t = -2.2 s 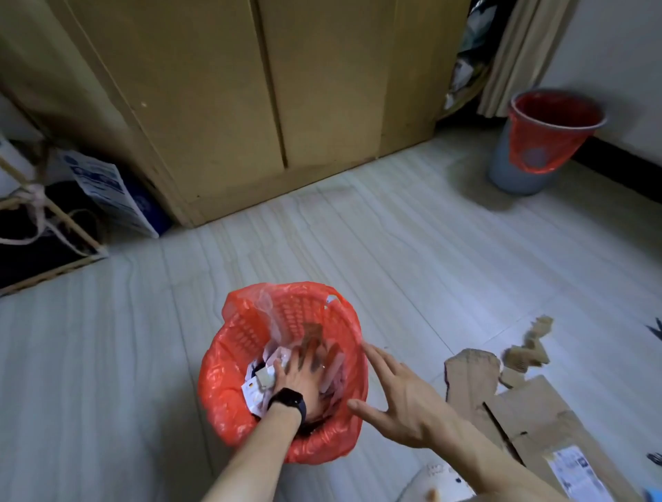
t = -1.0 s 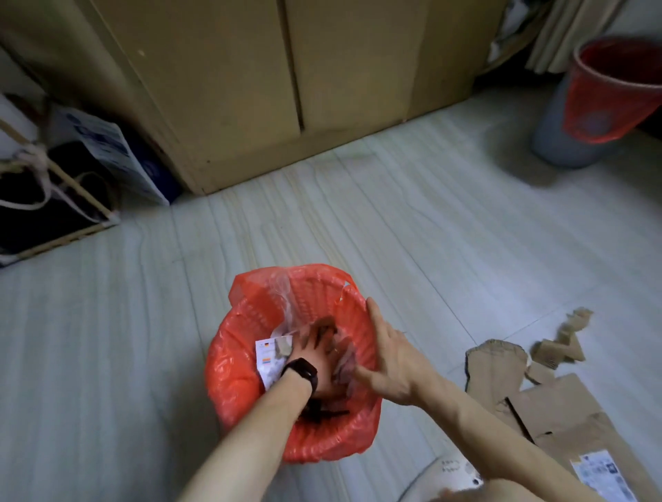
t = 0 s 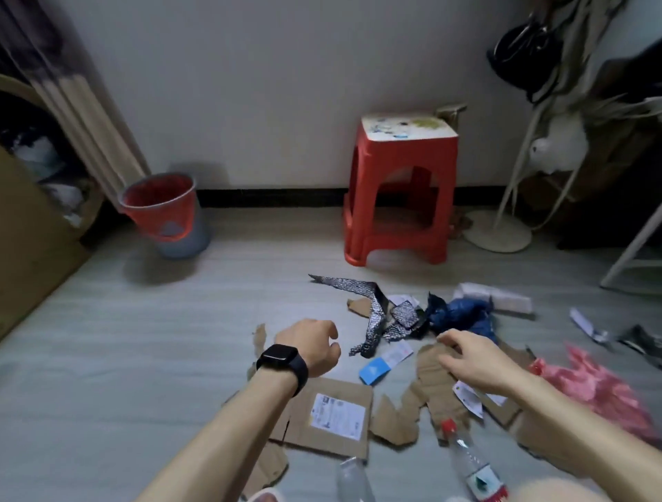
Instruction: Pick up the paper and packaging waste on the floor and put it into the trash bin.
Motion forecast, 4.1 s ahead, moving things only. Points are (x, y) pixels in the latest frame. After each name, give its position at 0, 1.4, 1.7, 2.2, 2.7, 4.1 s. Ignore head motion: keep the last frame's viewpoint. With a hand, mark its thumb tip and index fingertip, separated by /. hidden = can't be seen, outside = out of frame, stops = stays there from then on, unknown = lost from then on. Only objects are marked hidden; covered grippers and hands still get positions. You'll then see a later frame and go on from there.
long black bubble wrap strip: (357, 289) (349, 297) (325, 309) (113, 341) outside hidden
crumpled black bubble wrap piece: (403, 321) (399, 336) (398, 323) (250, 326) outside (292, 367)
left hand: (337, 339)/(337, 331) (370, 324)/(370, 322) (322, 299)/(319, 295) (95, 336)/(83, 328) outside (279, 314)/(293, 298)
right hand: (441, 357)/(436, 340) (409, 334)/(397, 330) (396, 318)/(391, 305) (243, 324)/(262, 323) outside (281, 290)/(279, 298)

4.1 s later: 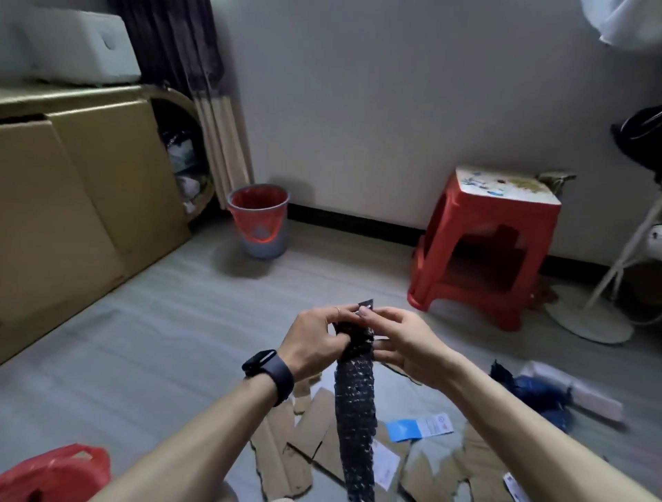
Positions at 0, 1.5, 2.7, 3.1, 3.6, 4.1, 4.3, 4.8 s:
crumpled black bubble wrap piece: (355, 388) (330, 320) outside outside outside hidden hidden hidden
left hand: (350, 335)/(367, 324) (309, 319)/(313, 312) outside outside outside (340, 357)/(338, 347) (395, 400)/(391, 388) (422, 438)/(417, 405)
right hand: (359, 313)/(353, 320) (335, 317)/(336, 307) (102, 480)/(119, 439) outside/(94, 468) (130, 491)/(142, 455) (418, 350)/(418, 342) (490, 396)/(488, 390) (472, 443)/(471, 434)

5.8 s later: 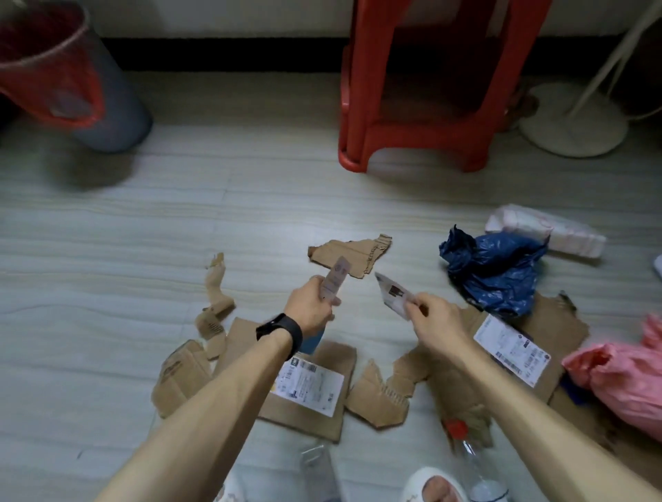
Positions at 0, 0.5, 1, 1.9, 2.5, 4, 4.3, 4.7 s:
light blue and white paper tag: (327, 295) (118, 311) outside outside outside hidden hidden hidden
white and silver barcode label scrap: (394, 295) (184, 273) outside outside outside hidden hidden hidden
left hand: (330, 295)/(332, 286) (35, 316)/(103, 277) outside outside outside outside (122, 393)/(162, 350) (468, 426)/(474, 397)
right hand: (410, 302)/(410, 315) (207, 289)/(192, 296) outside outside outside outside (335, 427)/(328, 379) outside

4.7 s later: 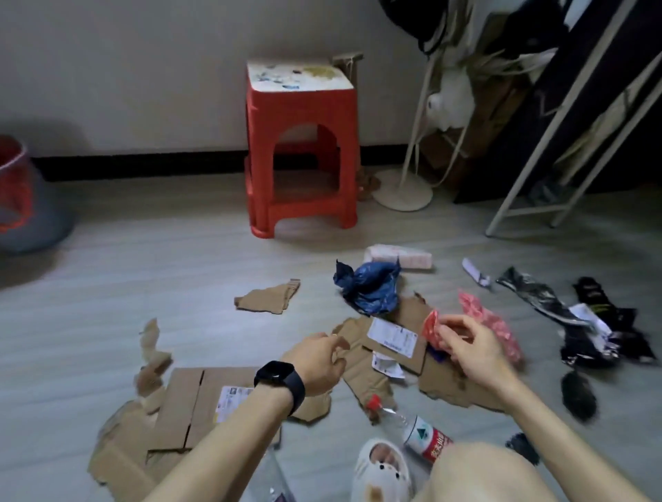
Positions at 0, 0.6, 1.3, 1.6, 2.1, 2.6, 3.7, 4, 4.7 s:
folded white paper label: (388, 365) (386, 361) (355, 366) (308, 342) (191, 317) outside hidden hidden hidden
dark blue plastic bag: (369, 286) (369, 286) (369, 286) (371, 288) (287, 318) (101, 375) (128, 313) (173, 318) (187, 331)
left hand: (343, 355)/(348, 343) (349, 387)/(350, 368) (349, 356)/(348, 362) (304, 330)/(303, 333) (186, 301)/(185, 303) outside outside/(46, 313) (77, 314)/(118, 306) (60, 324)/(70, 325)
right hand: (439, 330)/(435, 324) (392, 363)/(404, 377) (375, 346)/(376, 343) (379, 306)/(392, 297) (302, 292)/(288, 292) (30, 348)/outside (151, 261)/(175, 236) (177, 309)/(192, 284) (196, 290)/(172, 284)

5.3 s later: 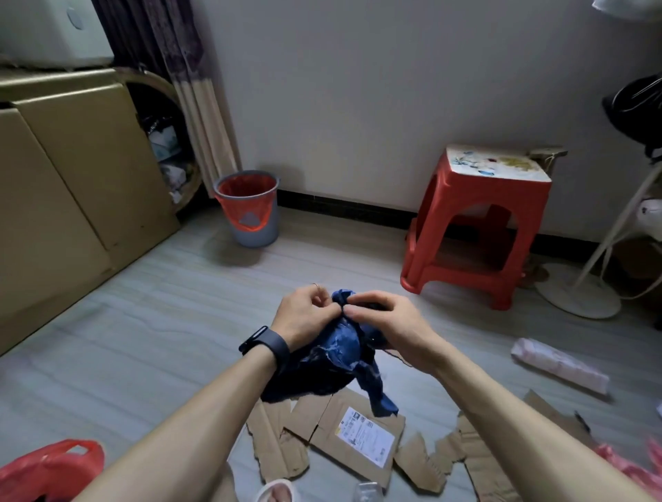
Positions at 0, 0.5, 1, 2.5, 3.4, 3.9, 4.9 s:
dark blue plastic bag: (333, 357) (346, 336) (339, 321) (329, 342) (119, 359) outside outside
left hand: (341, 306)/(330, 312) (346, 311)/(347, 299) (326, 311)/(329, 297) (329, 324)/(323, 321) (131, 379)/(119, 357) outside outside/(96, 501)
right hand: (345, 316)/(345, 305) (371, 314)/(355, 287) (346, 294)/(347, 283) (332, 337)/(328, 311) (139, 359)/(133, 357) (77, 488)/(105, 460) (93, 498)/(99, 482)

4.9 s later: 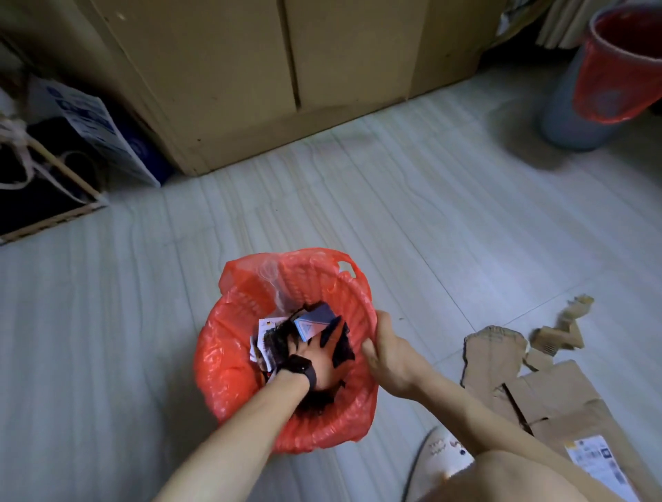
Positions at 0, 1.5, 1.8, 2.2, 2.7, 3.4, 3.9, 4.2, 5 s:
dark blue plastic bag: (331, 336) (318, 334) (322, 333) hidden hidden hidden hidden hidden hidden
left hand: (351, 358)/(342, 318) (347, 357)/(331, 317) (344, 344)/(332, 322) (470, 305)/(465, 292) outside outside outside outside outside
right hand: (365, 338)/(368, 324) (359, 337)/(367, 333) (381, 331)/(387, 339) (649, 407)/(632, 388) unknown

